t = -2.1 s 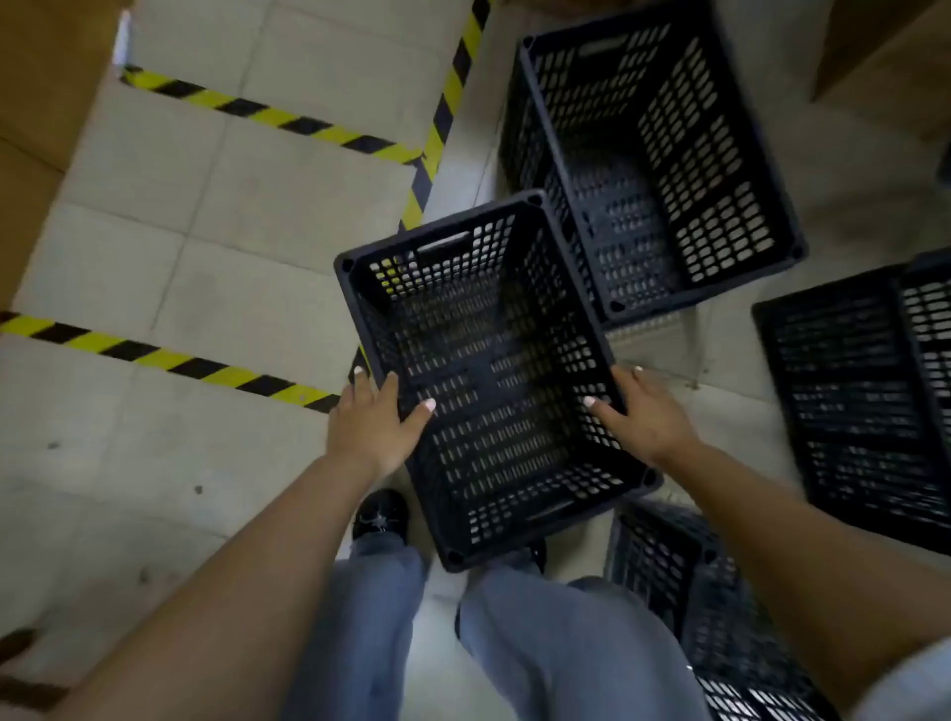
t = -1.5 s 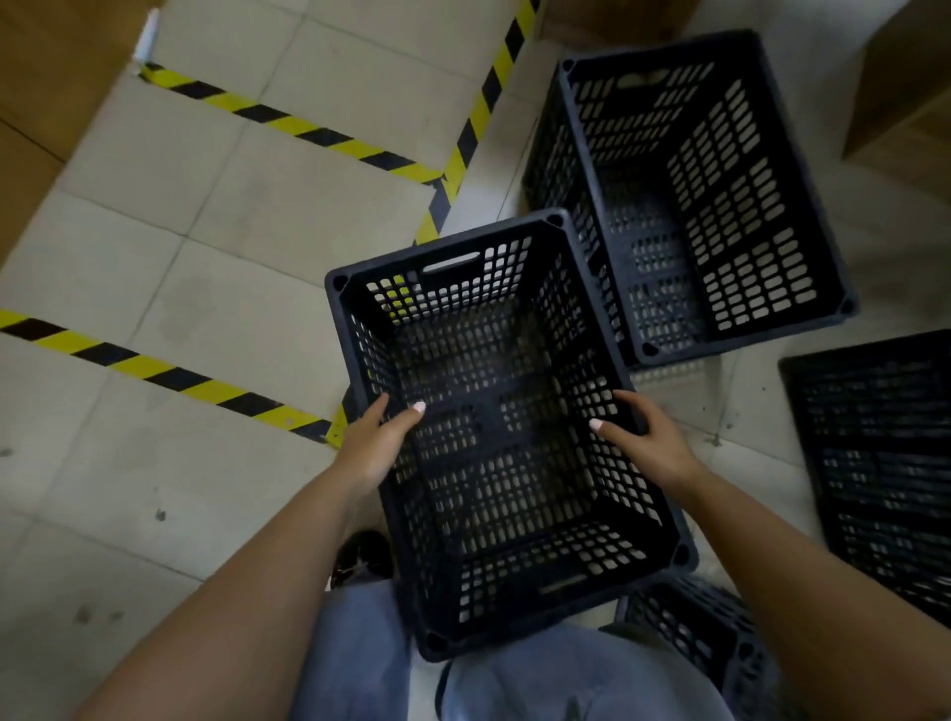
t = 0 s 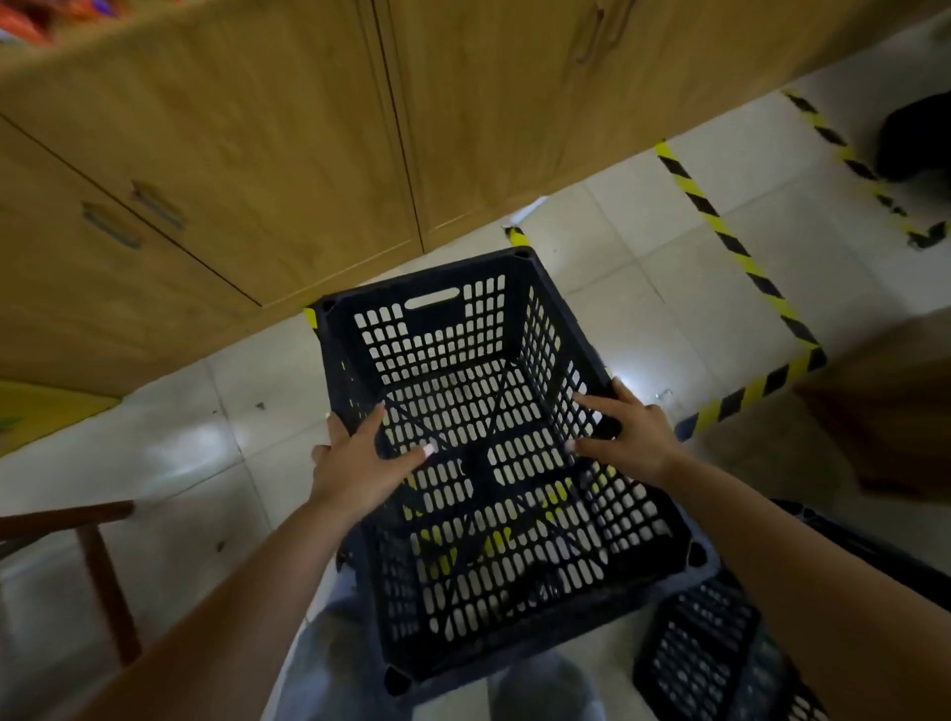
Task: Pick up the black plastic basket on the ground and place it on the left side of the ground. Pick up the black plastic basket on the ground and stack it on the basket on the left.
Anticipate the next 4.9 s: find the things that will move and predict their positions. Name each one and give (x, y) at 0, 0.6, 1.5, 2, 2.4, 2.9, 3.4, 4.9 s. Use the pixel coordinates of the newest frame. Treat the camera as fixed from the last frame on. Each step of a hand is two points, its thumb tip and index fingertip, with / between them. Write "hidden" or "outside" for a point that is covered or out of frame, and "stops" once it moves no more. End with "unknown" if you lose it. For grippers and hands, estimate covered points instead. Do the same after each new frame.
black plastic basket: (498, 473) (474, 407) (447, 372) stops
black plastic basket: (743, 639) (743, 639) (743, 639) (743, 639) (743, 639) (743, 639) (743, 639) outside
left hand: (430, 443)/(378, 399) (426, 389)/(397, 367) (476, 375)/(442, 350) (677, 437)/(647, 371) (948, 694)/(898, 579) outside outside outside/(810, 654)
right hand: (569, 444)/(572, 394) (515, 360)/(519, 344) (544, 374)/(558, 335) (763, 505)/(807, 461) outside outside outside outside

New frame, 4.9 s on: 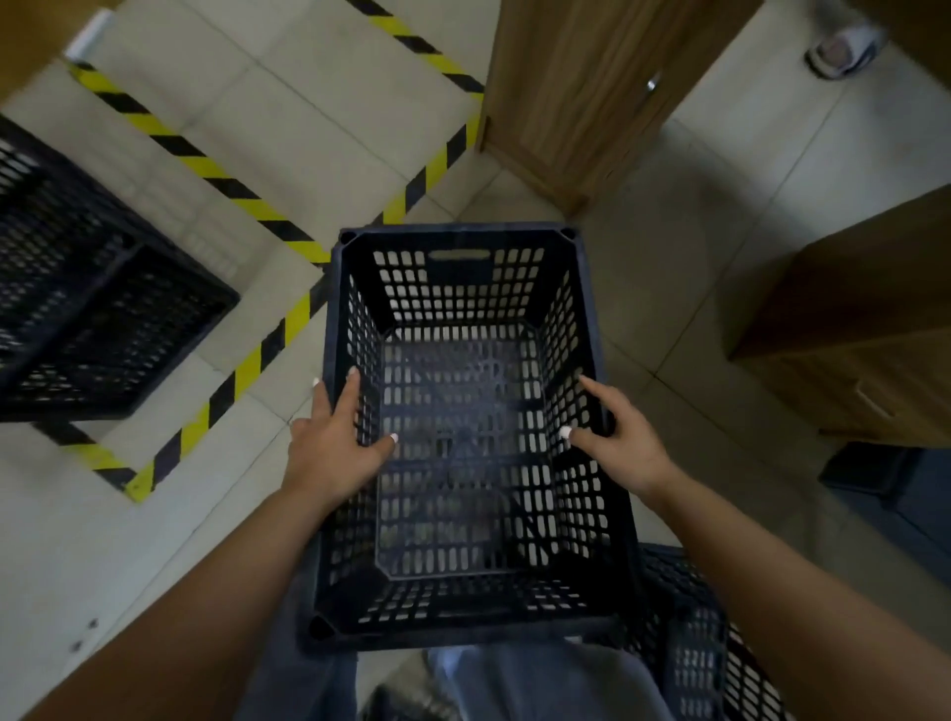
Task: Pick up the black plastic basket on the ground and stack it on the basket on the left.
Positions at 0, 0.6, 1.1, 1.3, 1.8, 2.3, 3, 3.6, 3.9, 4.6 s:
black plastic basket: (468, 434) (289, 376) outside outside outside outside outside outside outside outside
left hand: (395, 429)/(351, 364) outside outside outside outside outside outside outside outside outside
right hand: (563, 427)/(577, 374) (180, 216)/(195, 100) outside outside outside outside outside outside outside outside

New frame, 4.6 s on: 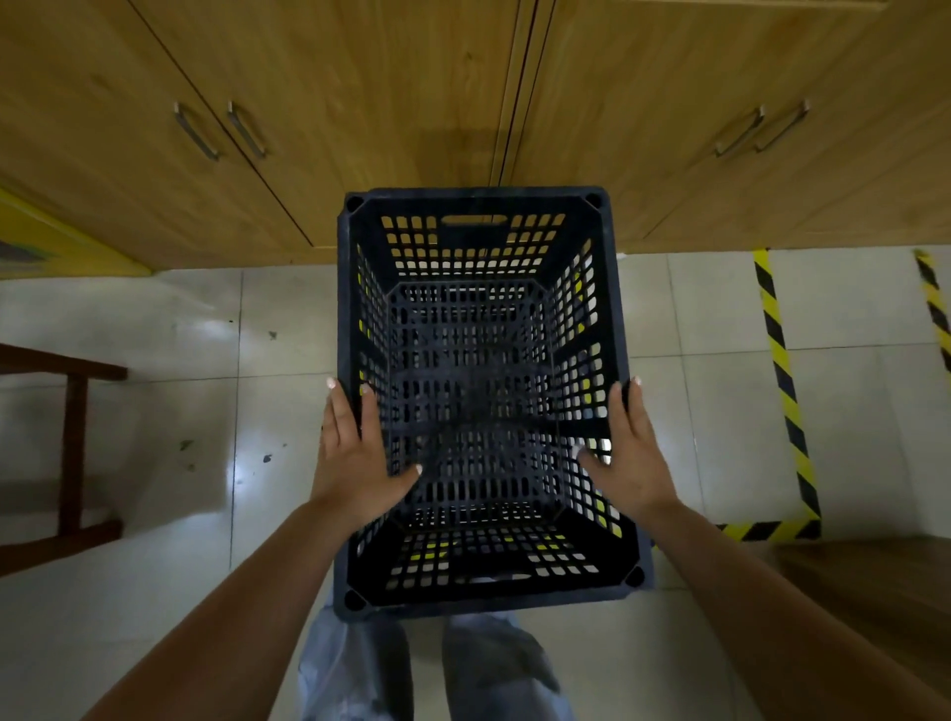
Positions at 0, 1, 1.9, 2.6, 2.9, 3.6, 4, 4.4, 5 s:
black plastic basket: (483, 401) (476, 384) (477, 380) (494, 373) stops
left hand: (425, 460)/(361, 380) (421, 485)/(365, 402) (431, 490)/(385, 406) (383, 576)/(395, 493) (414, 646)/(440, 561) outside outside outside outside
right hand: (575, 446)/(618, 383) (644, 523)/(647, 437) (641, 520)/(651, 434) (521, 551)/(570, 499) (516, 654)/(570, 600) outside outside outside outside

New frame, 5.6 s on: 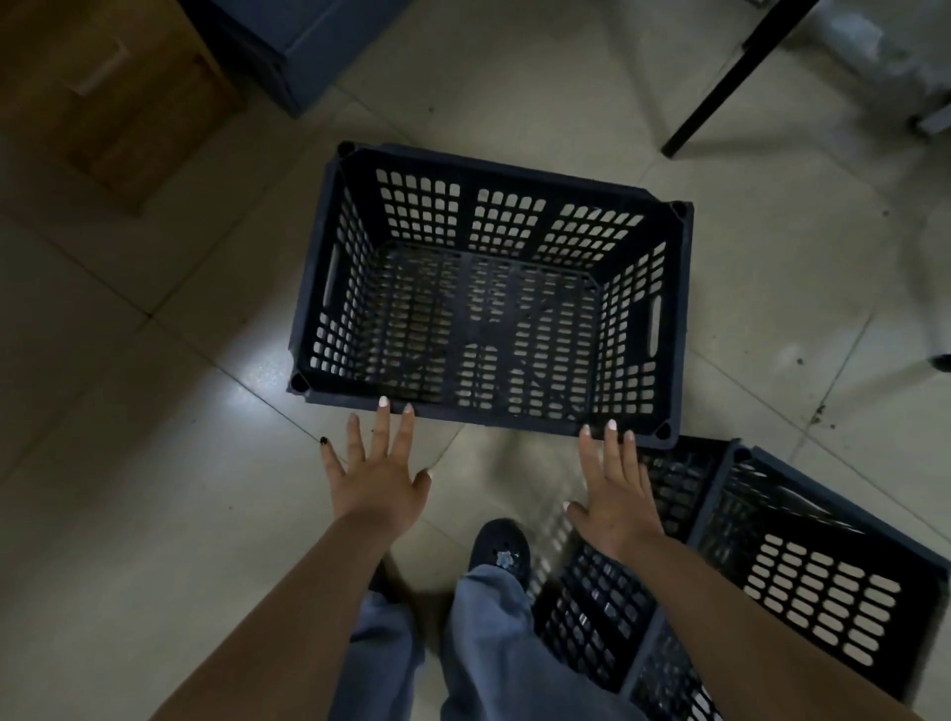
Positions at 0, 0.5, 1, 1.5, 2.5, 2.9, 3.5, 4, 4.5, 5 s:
black plastic basket: (493, 294) (378, 282) (344, 330) (351, 355) outside hidden hidden hidden hidden hidden
left hand: (430, 460)/(403, 399) (372, 420)/(332, 378) (300, 401)/(218, 360) (257, 398)/(197, 370) unknown
right hand: (565, 493)/(591, 424) (424, 507)/(425, 433) (418, 329)/(408, 262) (416, 298)/(435, 214) unknown

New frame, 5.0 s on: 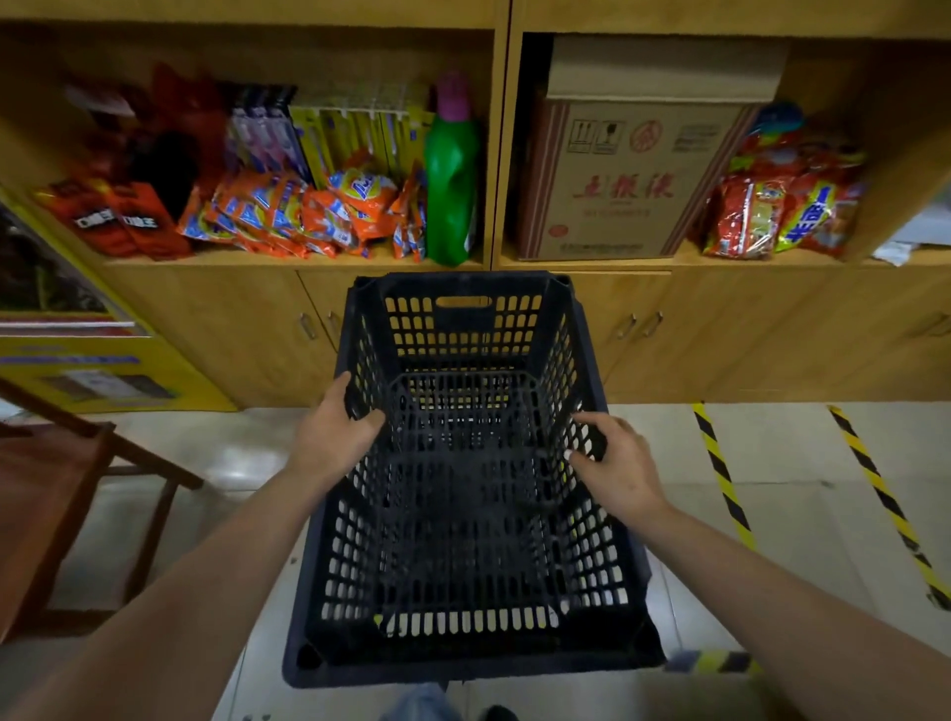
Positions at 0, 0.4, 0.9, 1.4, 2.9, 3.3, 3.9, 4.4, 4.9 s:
black plastic basket: (468, 476) (461, 443) (462, 444) (459, 433) (466, 430) (467, 423) (459, 425) stops
left hand: (382, 406)/(344, 369) (382, 391)/(347, 354) (341, 453)/(336, 377) (340, 443)/(340, 370) (387, 425)/(349, 362) (386, 417)/(350, 355) (437, 464)/(417, 397) (519, 558)/(543, 476) outside
right hand: (567, 450)/(572, 415) (563, 425)/(570, 382) (582, 440)/(586, 374) (578, 433)/(580, 368) (576, 432)/(589, 372) (572, 427)/(590, 368) (572, 459)/(599, 397) (631, 612)/(689, 551) outside

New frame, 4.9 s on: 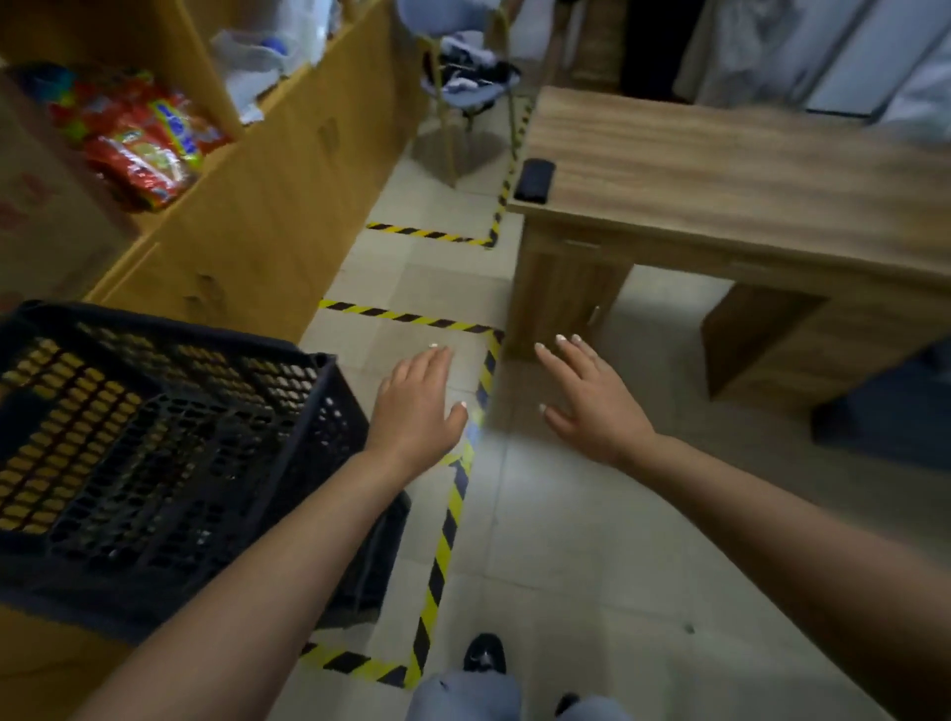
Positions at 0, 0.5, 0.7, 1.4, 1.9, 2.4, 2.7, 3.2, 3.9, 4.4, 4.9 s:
black plastic basket: hidden outside outside outside outside outside outside outside outside outside (936, 578)
left hand: (463, 397)/(445, 341) (775, 523)/(766, 448) (936, 646)/(928, 552) outside outside outside outside outside outside outside outside
right hand: (541, 404)/(541, 341) (864, 583)/(892, 514) outside outside outside outside outside outside outside outside outside

